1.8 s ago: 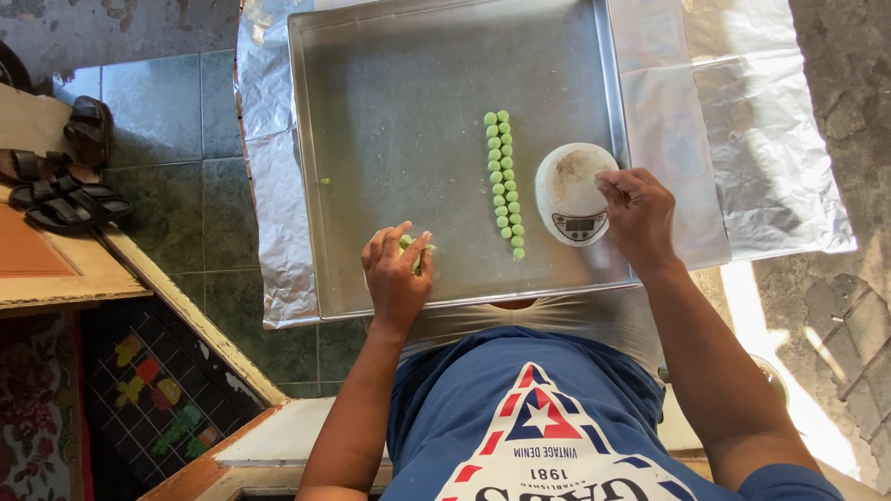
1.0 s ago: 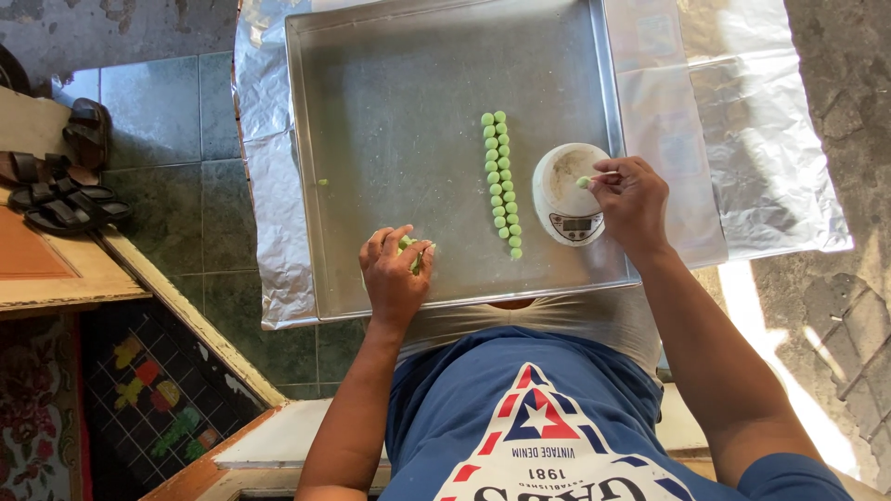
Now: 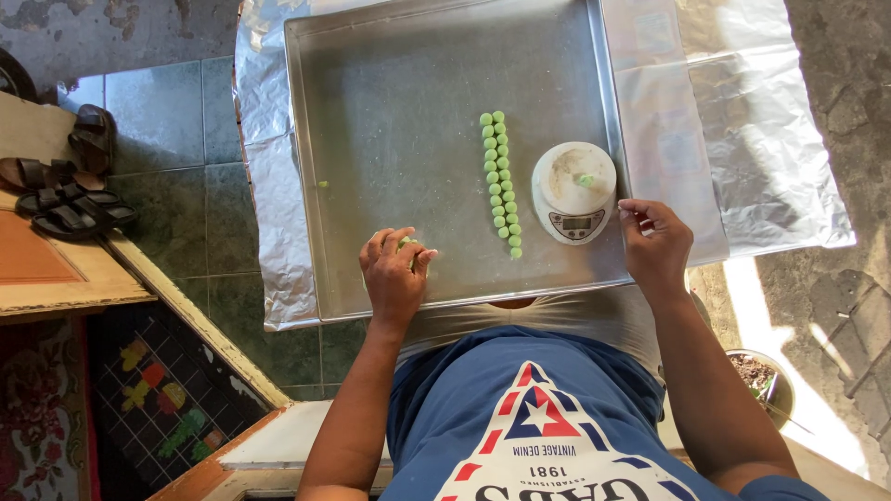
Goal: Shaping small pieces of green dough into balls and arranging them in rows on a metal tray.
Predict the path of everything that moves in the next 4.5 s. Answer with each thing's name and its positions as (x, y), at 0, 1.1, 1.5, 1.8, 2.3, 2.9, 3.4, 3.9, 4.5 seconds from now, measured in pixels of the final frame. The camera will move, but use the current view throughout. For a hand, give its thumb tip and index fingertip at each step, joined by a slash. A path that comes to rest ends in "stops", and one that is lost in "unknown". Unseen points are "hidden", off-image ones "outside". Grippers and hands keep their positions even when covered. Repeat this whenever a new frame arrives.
small green dough piece: (586, 181) (585, 179) (510, 287) (514, 289) (527, 258) (555, 216) (579, 180) stops
left hand: (431, 248)/(425, 249) (409, 247)/(401, 246) (513, 289)/(514, 279) (511, 293)/(512, 289) (505, 281)/(506, 267) (416, 267)/(404, 252) (406, 256)/(402, 256) (501, 303)/(493, 298) (503, 306)/(497, 302)
right hand: (625, 211)/(622, 205) (587, 184)/(591, 172) (508, 289)/(508, 279) (518, 289)/(510, 281) (526, 263)/(528, 248) (577, 178)/(586, 167) (504, 318)/(502, 312) (500, 304)/(495, 290) (502, 311)/(496, 303)

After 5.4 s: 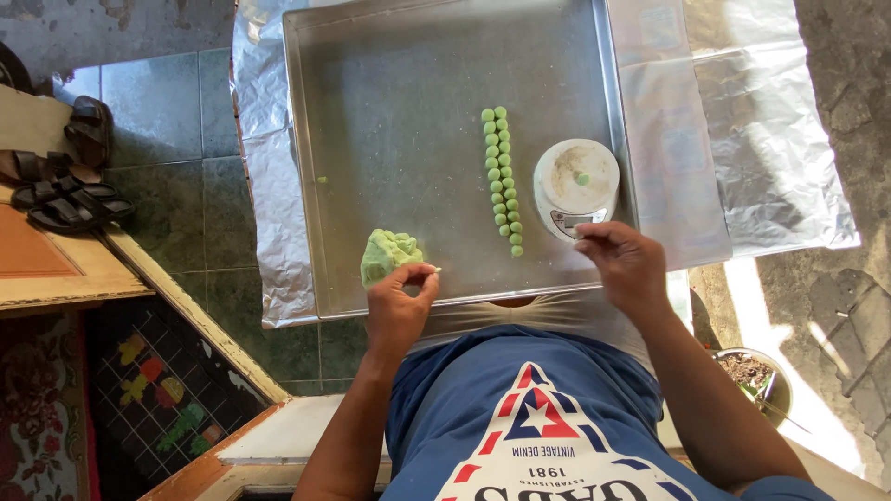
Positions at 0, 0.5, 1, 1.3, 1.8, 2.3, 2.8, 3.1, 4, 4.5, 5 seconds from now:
small green dough piece: (582, 178) (582, 178) (582, 178) (582, 158) (582, 158) (582, 158) (584, 158) (579, 173) stops
left hand: (434, 278)/(435, 271) (405, 251)/(399, 249) (401, 252)/(396, 246) (401, 251)/(396, 246) (400, 254)/(397, 248) (402, 257)/(376, 228) (405, 256)/(394, 232) (405, 255)/(399, 237) (469, 282)/(468, 275) (493, 300)/(474, 281) (468, 293)/(460, 285)
right hand: (577, 244)/(575, 232) (595, 195)/(600, 193) (588, 178)/(585, 171) (602, 171)/(597, 159) (618, 144)/(614, 130) (620, 149)/(620, 137) (590, 158)/(589, 144) (592, 169)/(593, 166) (488, 291)/(482, 272) (491, 305)/(491, 299) (593, 203)/(597, 197)

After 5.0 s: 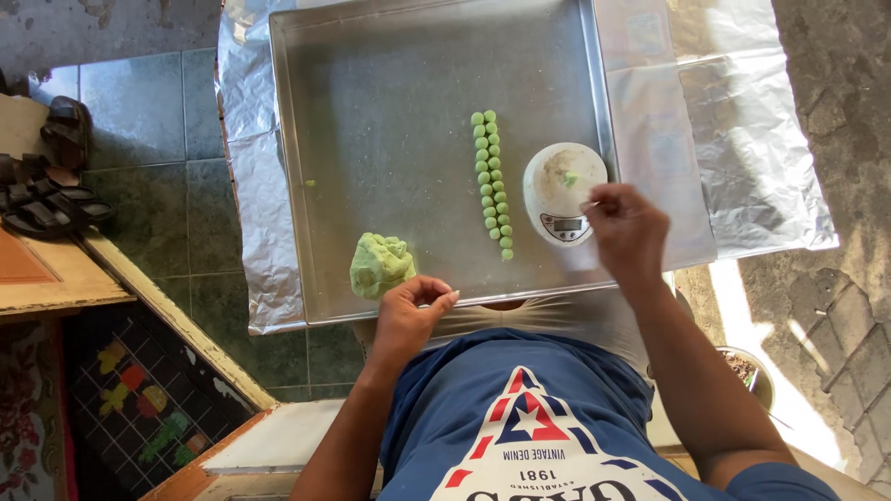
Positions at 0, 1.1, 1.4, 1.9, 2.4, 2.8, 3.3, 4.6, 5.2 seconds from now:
left hand: (461, 297)/(452, 289) (426, 279)/(421, 275) (392, 262)/(393, 262) (377, 260)/(396, 277) (389, 261)/(401, 288) (415, 268)/(412, 271) (466, 293)/(460, 284) (447, 283)/(444, 270) (417, 257)/(395, 233)
right hand: (584, 207)/(588, 201) (602, 166)/(597, 154) (621, 163)/(617, 148) (627, 165)/(625, 149) (608, 170)/(602, 152) (601, 179)/(583, 171) (505, 280)/(504, 269) (597, 168)/(596, 171) (621, 179)/(610, 170)

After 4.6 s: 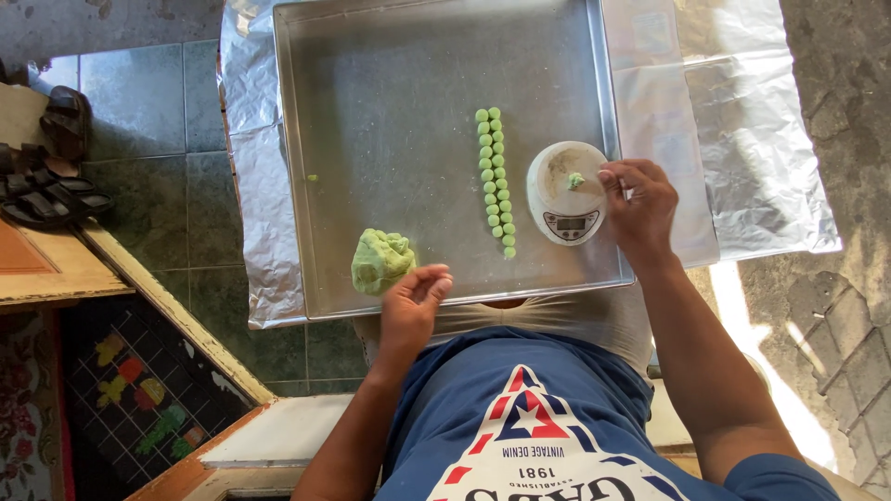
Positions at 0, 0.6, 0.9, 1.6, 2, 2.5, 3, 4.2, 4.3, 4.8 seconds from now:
small green dough piece: (575, 180) (575, 180) (575, 180) (574, 182) (575, 181) (576, 179) (576, 179) (539, 235) (534, 270) (520, 277)
left hand: (449, 282)/(446, 269) (418, 255)/(396, 230) (417, 253)/(399, 233) (417, 252)/(399, 234) (423, 255)/(396, 228) (505, 310)/(506, 302) (497, 306)/(497, 306) (395, 245)/(395, 243) (396, 246)/(397, 237) (407, 258)/(400, 256)
right hand: (601, 168)/(600, 171) (625, 180)/(614, 170) (605, 181)/(603, 171) (579, 190)/(582, 185) (588, 198)/(583, 189) (498, 306)/(499, 295) (496, 309)/(493, 303) (548, 234)/(534, 221) (534, 254)/(523, 264) (521, 275)/(506, 273)

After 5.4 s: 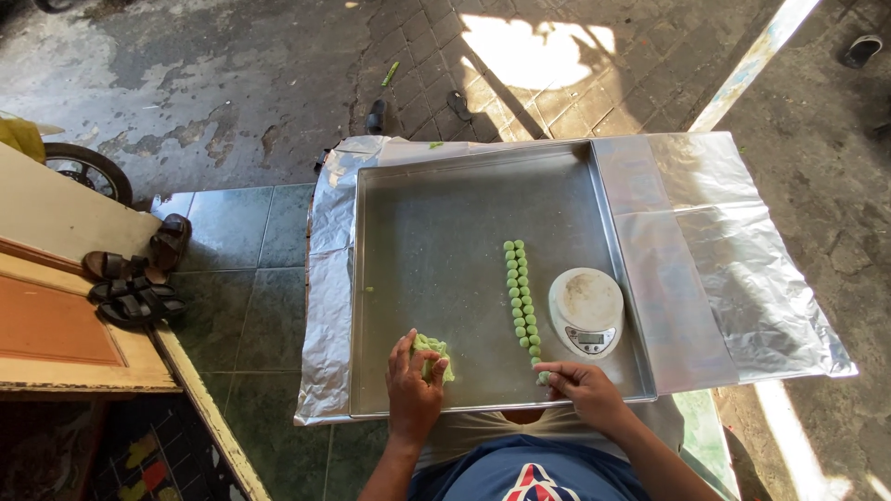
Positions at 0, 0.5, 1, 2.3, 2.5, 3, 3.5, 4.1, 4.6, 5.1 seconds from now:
left hand: (443, 361)/(437, 360) (450, 367)/(440, 358) (492, 334)/(540, 337) (496, 332)/(565, 330) (479, 342)/(537, 327) (491, 344)/(567, 348) (492, 393)/(571, 363) (512, 350)/(573, 343) (494, 357)/(562, 345) (470, 340)/(554, 343)
right hand: (551, 378)/(535, 370) (541, 391)/(545, 388) (501, 399)/(505, 386) (488, 458)/(464, 349) (506, 441)/(488, 344) (510, 430)/(501, 333) (506, 433)/(490, 332) (492, 491)/(454, 389) (492, 492)/(450, 402) (493, 488)/(449, 393)

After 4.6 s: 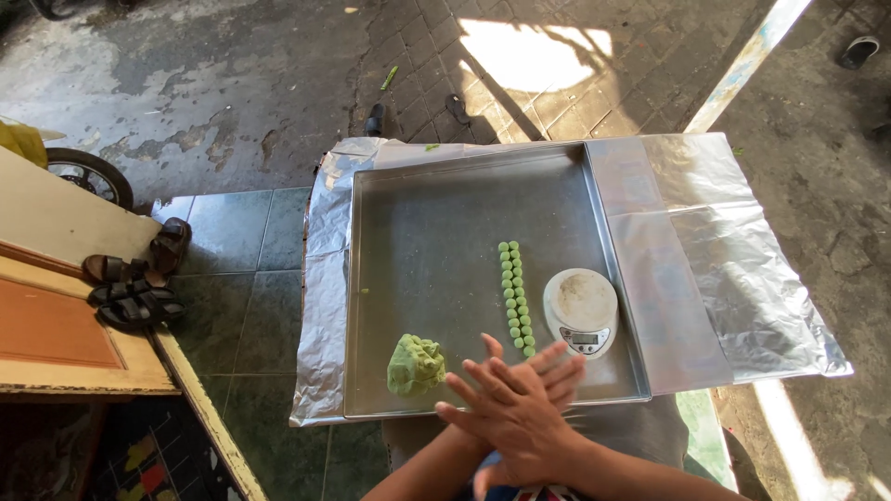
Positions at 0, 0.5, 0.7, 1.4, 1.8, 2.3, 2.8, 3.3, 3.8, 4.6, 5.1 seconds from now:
left hand: (486, 358)/(554, 345) (461, 341)/(545, 344) (460, 341)/(545, 343) (504, 360)/(564, 354) (452, 342)/(531, 333) (480, 344)/(560, 343) (481, 345)/(566, 351) (487, 342)/(570, 356) (493, 343)/(571, 353) (476, 340)/(545, 338) (449, 372)/(504, 326)
right hand: (480, 493)/(439, 402) (481, 488)/(439, 393) (503, 455)/(475, 370) (490, 401)/(479, 336) (499, 453)/(474, 363) (497, 413)/(486, 329) (493, 429)/(484, 332) (490, 424)/(481, 333) (497, 430)/(484, 335) (492, 464)/(461, 372) (501, 443)/(478, 347)

